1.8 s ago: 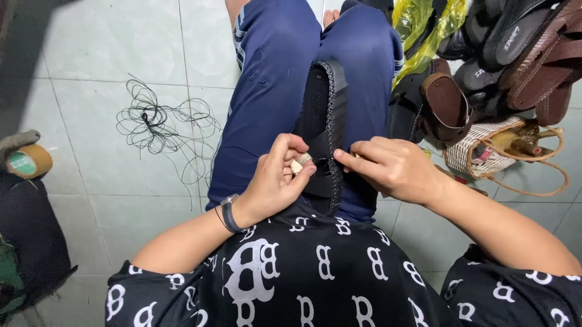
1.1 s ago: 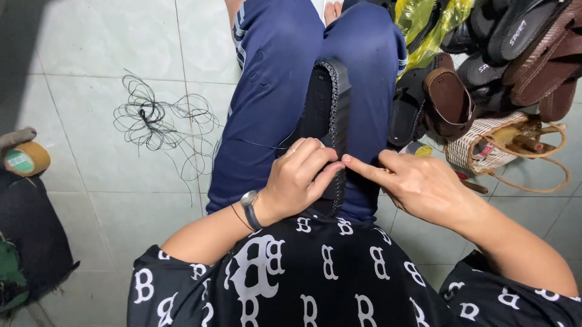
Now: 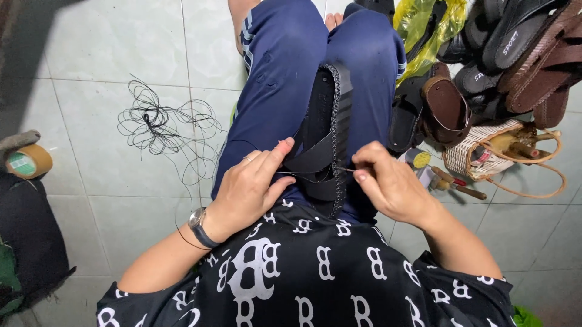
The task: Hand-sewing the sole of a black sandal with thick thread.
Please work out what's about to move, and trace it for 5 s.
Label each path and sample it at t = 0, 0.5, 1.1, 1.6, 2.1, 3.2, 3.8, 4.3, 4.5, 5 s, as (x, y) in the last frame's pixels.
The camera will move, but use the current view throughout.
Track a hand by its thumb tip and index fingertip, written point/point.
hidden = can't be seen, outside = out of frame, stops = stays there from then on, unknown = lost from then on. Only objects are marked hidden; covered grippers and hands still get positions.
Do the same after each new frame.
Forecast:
wooden-handled stitching awl: (366, 170) (361, 166) (361, 167) (356, 201) (426, 178) (377, 162) (357, 208) (357, 210) (357, 210) (370, 172)
long tangled black thread: (164, 125) (166, 125) (165, 129) (163, 133) (163, 129) (176, 124) (174, 136) (176, 133) stops
left hand: (293, 179)/(289, 143) (296, 176)/(296, 150) (294, 182)/(297, 145) (304, 218)/(314, 168) (293, 167)/(277, 163) (283, 116)/(292, 140) (327, 180)/(334, 142) (314, 167)/(327, 127) (325, 177)/(338, 125) (89, 34)/outside
right hand: (358, 173)/(355, 158) (352, 167)/(347, 162) (355, 168)/(348, 158) (336, 200)/(332, 197) (424, 154)/(415, 168) (363, 155)/(344, 137) (344, 200)/(333, 189) (343, 203)/(328, 193) (333, 205)/(324, 195) (364, 166)/(347, 154)

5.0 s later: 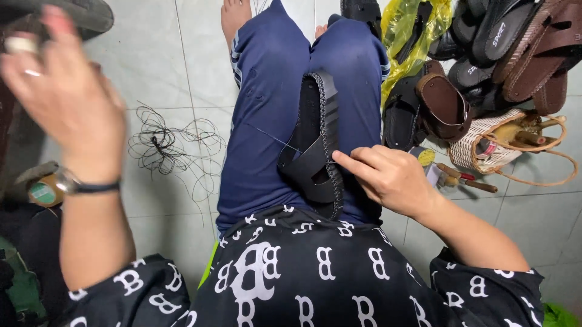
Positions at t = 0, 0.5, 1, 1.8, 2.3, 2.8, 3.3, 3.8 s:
wooden-handled stitching awl: (362, 169) (362, 173) (360, 170) (420, 158) (371, 184) (366, 162) (365, 163) (371, 168)
long tangled black thread: (171, 145) (165, 144) (161, 142) (169, 143) (168, 144) (165, 141) (154, 140) (170, 141)
left hand: (92, 65)/(45, 11) (330, 183)/(320, 143) (292, 156)/(302, 161) (286, 143)/(305, 132) (238, 129)/(258, 121) (283, 161)/(274, 159) (241, 103)/(235, 110) (329, 172)/(321, 144)
right hand: (356, 164)/(337, 154) (351, 173)/(332, 156) (344, 169)/(335, 161) (414, 179)/(379, 162) (371, 176)/(363, 172) (356, 172)/(345, 137) (351, 169)/(333, 148) (364, 170)/(342, 155)

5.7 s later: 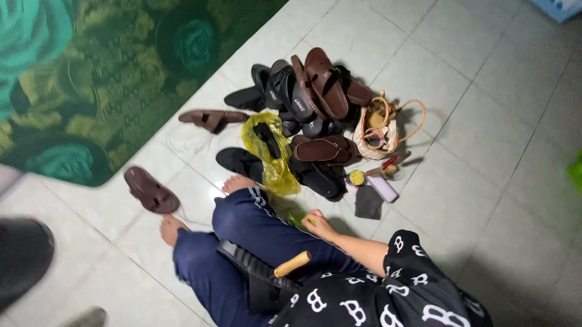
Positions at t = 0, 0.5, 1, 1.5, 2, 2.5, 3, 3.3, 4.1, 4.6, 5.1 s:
black cross-strap sandal: (256, 275) (256, 275) (280, 299) (262, 301) (261, 301) (247, 310) (247, 310) (247, 310) (231, 310) (205, 322) (219, 316)
wooden-handled stitching awl: (291, 265) (291, 265) (297, 299) (292, 294) (283, 292) (289, 291) (287, 288) (286, 287) (278, 284) (286, 291) (298, 236)
right hand: (303, 222)/(304, 221) (309, 253)/(313, 258) (264, 320)/(261, 315) (265, 312)/(255, 307) (258, 310)/(244, 314) (266, 316)/(262, 317) unknown

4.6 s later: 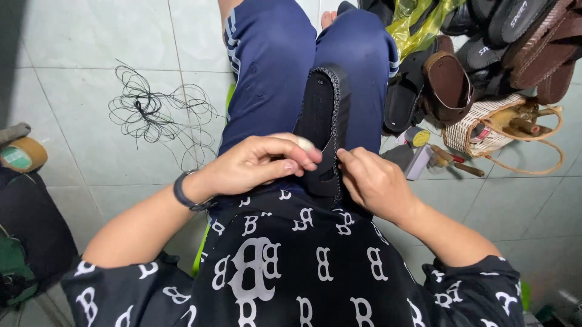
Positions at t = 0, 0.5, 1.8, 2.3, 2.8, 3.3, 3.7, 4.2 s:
wooden-handled stitching awl: (358, 167) (447, 154) (357, 165) (359, 166) (358, 203) (530, 175) (361, 171) (371, 165)
long tangled black thread: (158, 111) (163, 109) (157, 111) (168, 110) (174, 111) (203, 118) (167, 114) (168, 116)
left hand: (299, 165)/(312, 166) (297, 155)/(307, 144) (306, 141)/(321, 140) (309, 156)/(320, 154) (292, 129)/(305, 127) (205, 87)/(199, 65) (304, 155)/(309, 167) (327, 176)/(327, 135)
right hand: (345, 166)/(339, 154) (452, 161)/(424, 128) (343, 163)/(341, 152) (347, 165)/(341, 152) (345, 200)/(337, 198) (500, 155)/(507, 148) (358, 151)/(334, 137) (377, 164)/(360, 148)

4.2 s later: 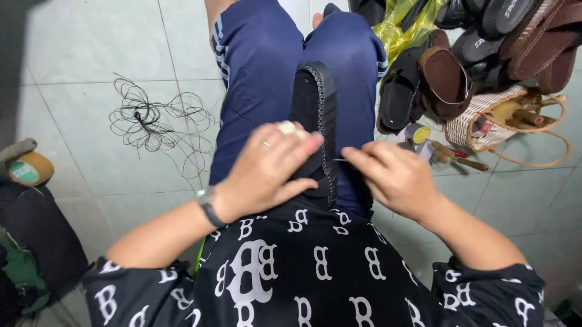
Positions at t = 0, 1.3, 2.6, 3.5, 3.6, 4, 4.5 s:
wooden-handled stitching awl: (366, 162) (348, 159) (374, 180) (518, 140) (488, 144) (364, 164) (362, 159)
long tangled black thread: (156, 121) (151, 122) (131, 134) (161, 126) (161, 124) (152, 124) (143, 124)
left hand: (319, 175)/(317, 133) (306, 147)/(308, 135) (295, 143)/(302, 123) (192, 111)/(196, 112) (139, 80)/(137, 88) (300, 176)/(297, 181) (269, 127)/(254, 108)
right hand: (371, 160)/(354, 145) (337, 158)/(331, 143) (352, 180)/(354, 169) (464, 141)/(464, 134) unknown

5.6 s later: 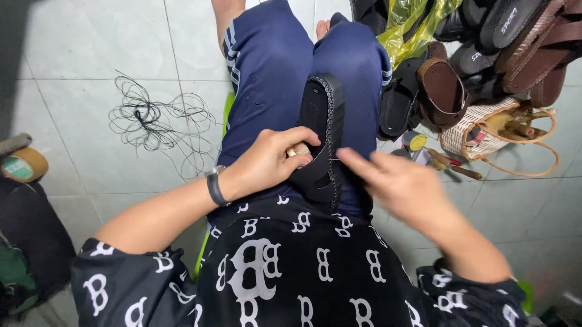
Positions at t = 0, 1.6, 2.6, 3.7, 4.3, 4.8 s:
wooden-handled stitching awl: (373, 164) (444, 151) (368, 157) (358, 166) (356, 163) (352, 192)
left hand: (309, 159)/(318, 142) (255, 128)/(271, 115) (329, 181)/(317, 157) (300, 169)/(296, 165) (301, 158)/(320, 136) (297, 149)/(321, 132)
right hand: (379, 174)/(357, 148) (479, 152)/(468, 116) (362, 163)/(339, 149) (347, 162)/(343, 154) (344, 168)/(336, 153) (345, 190)/(330, 185)

